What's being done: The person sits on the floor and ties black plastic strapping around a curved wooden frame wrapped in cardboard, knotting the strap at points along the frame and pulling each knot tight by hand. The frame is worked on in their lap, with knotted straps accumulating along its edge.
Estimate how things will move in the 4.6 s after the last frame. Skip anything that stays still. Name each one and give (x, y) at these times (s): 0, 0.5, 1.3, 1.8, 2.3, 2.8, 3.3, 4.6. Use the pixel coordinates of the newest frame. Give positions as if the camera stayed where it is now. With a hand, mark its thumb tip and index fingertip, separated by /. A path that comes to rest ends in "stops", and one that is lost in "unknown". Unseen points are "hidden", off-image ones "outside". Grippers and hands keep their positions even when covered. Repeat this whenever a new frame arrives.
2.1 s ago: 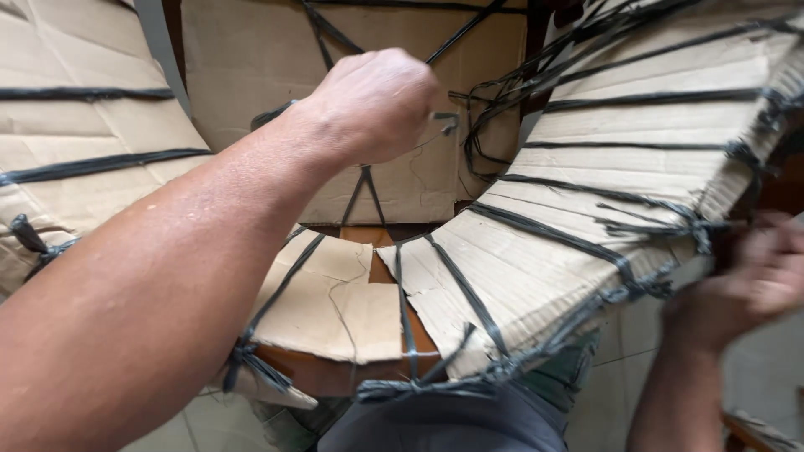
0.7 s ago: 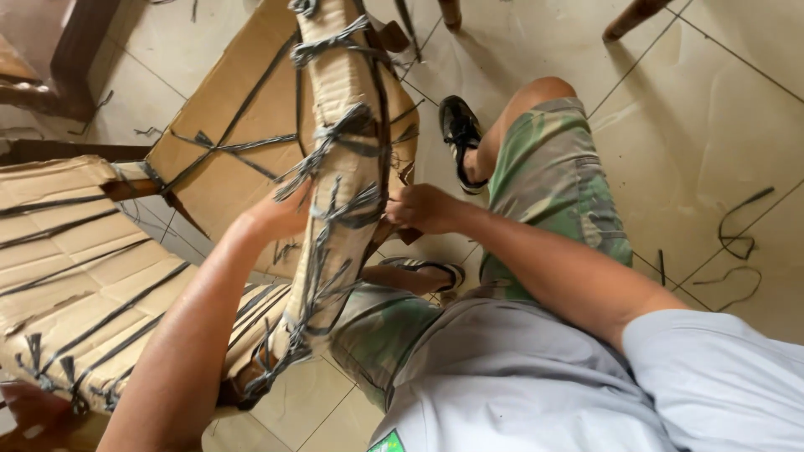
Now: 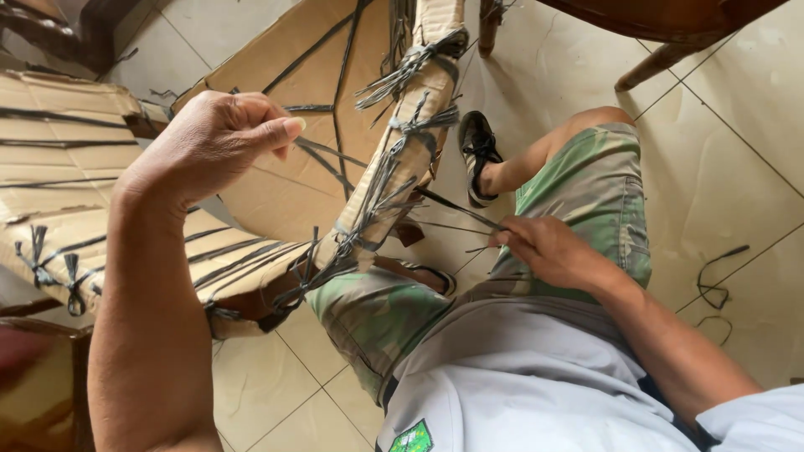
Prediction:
black plastic strap: (446, 205) (422, 200) (403, 202) (396, 216) (328, 176) (353, 177) (365, 168) (320, 138)
left hand: (296, 133)/(284, 159) (167, 93)/(172, 117) (272, 243)/(297, 189) (371, 182)/(373, 164) (360, 212)/(369, 190) (334, 179)/(328, 207) (342, 168)/(339, 168) (313, 160)/(309, 168)
right hand: (508, 244)/(502, 249) (517, 210)/(518, 213) (499, 212)/(485, 196) (448, 249)/(423, 239) (326, 183)/(294, 172) (378, 176)/(366, 149) (384, 164)/(386, 162) (364, 158)/(329, 110)

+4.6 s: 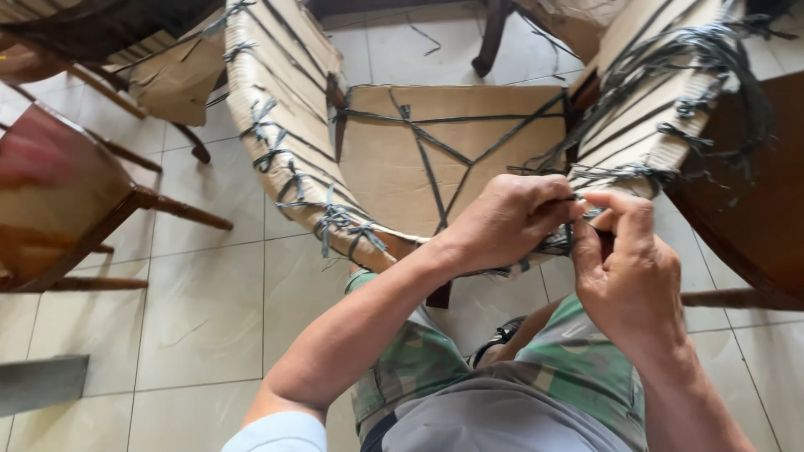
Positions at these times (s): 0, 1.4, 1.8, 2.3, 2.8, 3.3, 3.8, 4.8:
black plastic strap: (575, 203) (567, 247) (569, 250) (571, 249) (582, 261) (598, 259) (594, 239) (581, 236)
left hand: (567, 212)/(560, 215) (567, 260)/(565, 229) (558, 238)/(560, 233) (543, 229)/(541, 222) (577, 244)/(564, 254) (583, 265)/(590, 251) (584, 254)/(582, 252) (575, 225)/(583, 215)
right hand: (582, 232)/(594, 193) (580, 241)/(572, 242) (578, 242)/(568, 248) (606, 270)/(602, 281) (609, 290)/(603, 301) (617, 268)/(620, 276) (601, 242)/(589, 225) (579, 239)/(589, 240)

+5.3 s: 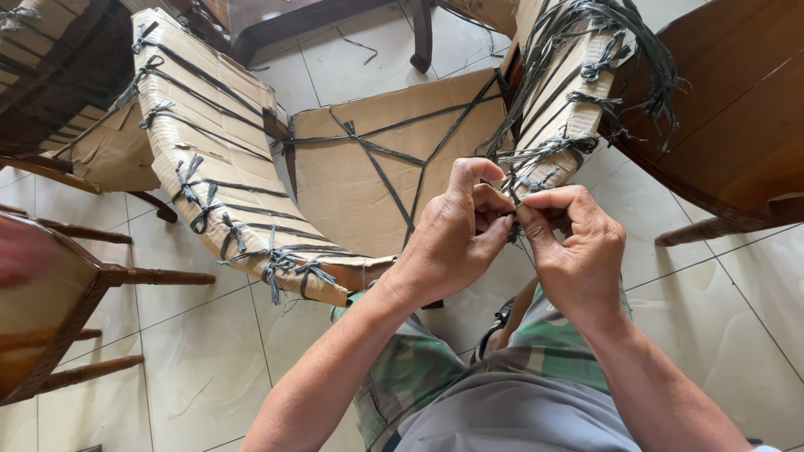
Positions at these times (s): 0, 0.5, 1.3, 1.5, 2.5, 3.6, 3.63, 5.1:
left hand: (505, 225)/(497, 178) (499, 228)/(492, 186) (497, 217)/(503, 213) (495, 217)/(498, 220) (501, 230)/(500, 228) (491, 233)/(488, 228) (491, 233)/(488, 228) (455, 181)/(447, 185)
right hand: (521, 208)/(528, 208) (515, 212)/(511, 207) (518, 217)/(513, 227) (517, 221)/(511, 232) (517, 227)/(514, 232) (529, 220)/(527, 236) (529, 220)/(527, 237) (531, 282)/(538, 278)

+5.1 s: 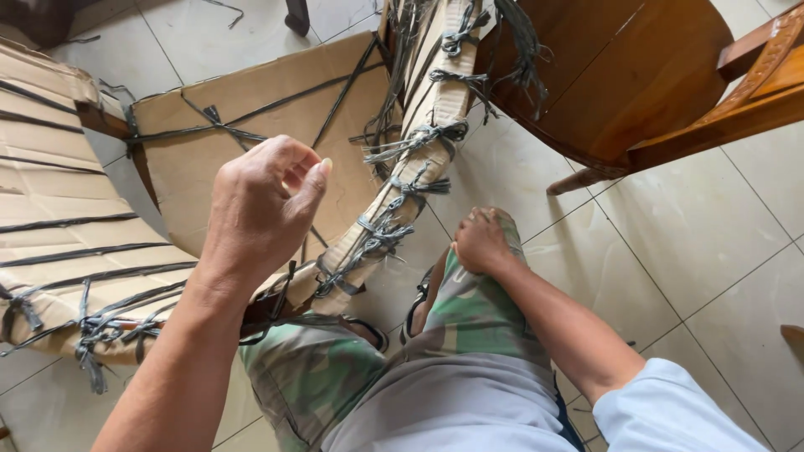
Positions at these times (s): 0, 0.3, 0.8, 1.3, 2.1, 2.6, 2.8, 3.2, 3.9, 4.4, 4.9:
black plastic strap: hidden hidden hidden (523, 13) (517, 11) outside outside (274, 143) (210, 135) (168, 121) (249, 150)
left hand: (328, 167)/(320, 173) (331, 162)/(320, 170) (347, 172)/(332, 173) (339, 170)/(327, 173) (340, 172)/(326, 181) (340, 175)/(328, 183) (338, 173)/(326, 169) (302, 160)/(279, 113) (125, 142)/(168, 128) (21, 158)/(87, 188) (267, 183)/(171, 98)
right hand: (454, 244)/(461, 238) (439, 267)/(445, 277) (559, 82)/(574, 67) (538, 60)/(523, 74) (536, 28)/(537, 15) outside outside (293, 133)/(276, 130) (267, 137)/(279, 162) (285, 80)/(293, 103) (264, 156)/(289, 173)

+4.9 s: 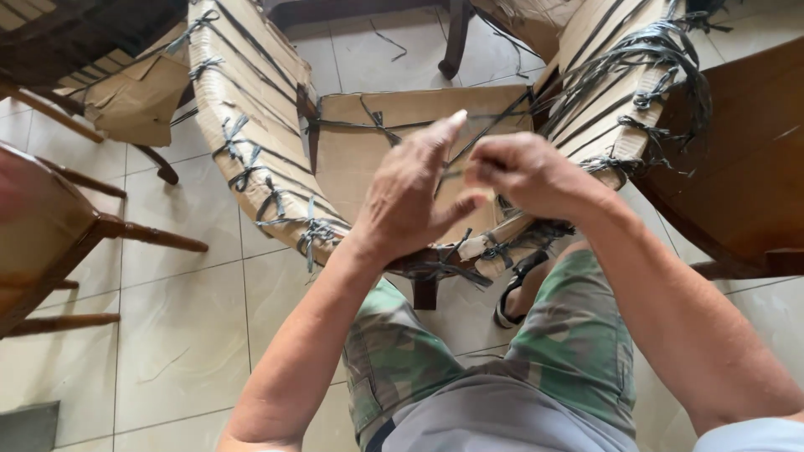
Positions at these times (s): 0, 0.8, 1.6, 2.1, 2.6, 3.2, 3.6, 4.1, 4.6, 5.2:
black plastic strap: (459, 157) (439, 153) (378, 205) (361, 219) (355, 241) (275, 248) (266, 229) (268, 192) (254, 172) (243, 166)
left hand: (478, 179)/(443, 109) (406, 147)/(406, 167) (317, 278)/(304, 273) (314, 297)/(310, 296) (296, 299)/(298, 300) (212, 257)/(230, 274) (210, 203)/(214, 191) (244, 155)/(193, 112) (235, 156)/(233, 151) (253, 171)/(258, 168)

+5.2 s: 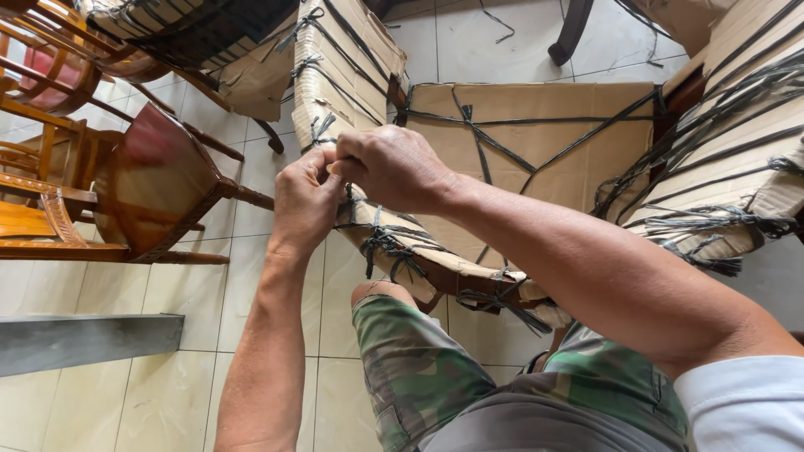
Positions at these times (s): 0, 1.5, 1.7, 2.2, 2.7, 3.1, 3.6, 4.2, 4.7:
black plastic strap: (337, 163) (368, 207) (369, 212) (338, 165) (340, 170) (341, 164) (339, 171) (348, 184) (350, 170)
left hand: (346, 169)/(350, 166) (374, 199)/(381, 197) (366, 197)/(376, 191) (339, 164)/(337, 155) (341, 154)/(340, 175) (342, 151)/(344, 176) (337, 147)/(339, 165) (344, 171)/(350, 177) (351, 171)/(351, 175)
right hand: (341, 162)/(349, 164) (320, 175)/(318, 182) (336, 170)/(323, 165) (344, 160)/(346, 152) (354, 169)/(357, 174) (346, 163)/(352, 167) (353, 170)/(360, 182) (360, 178)/(356, 175) (359, 175)/(340, 163)

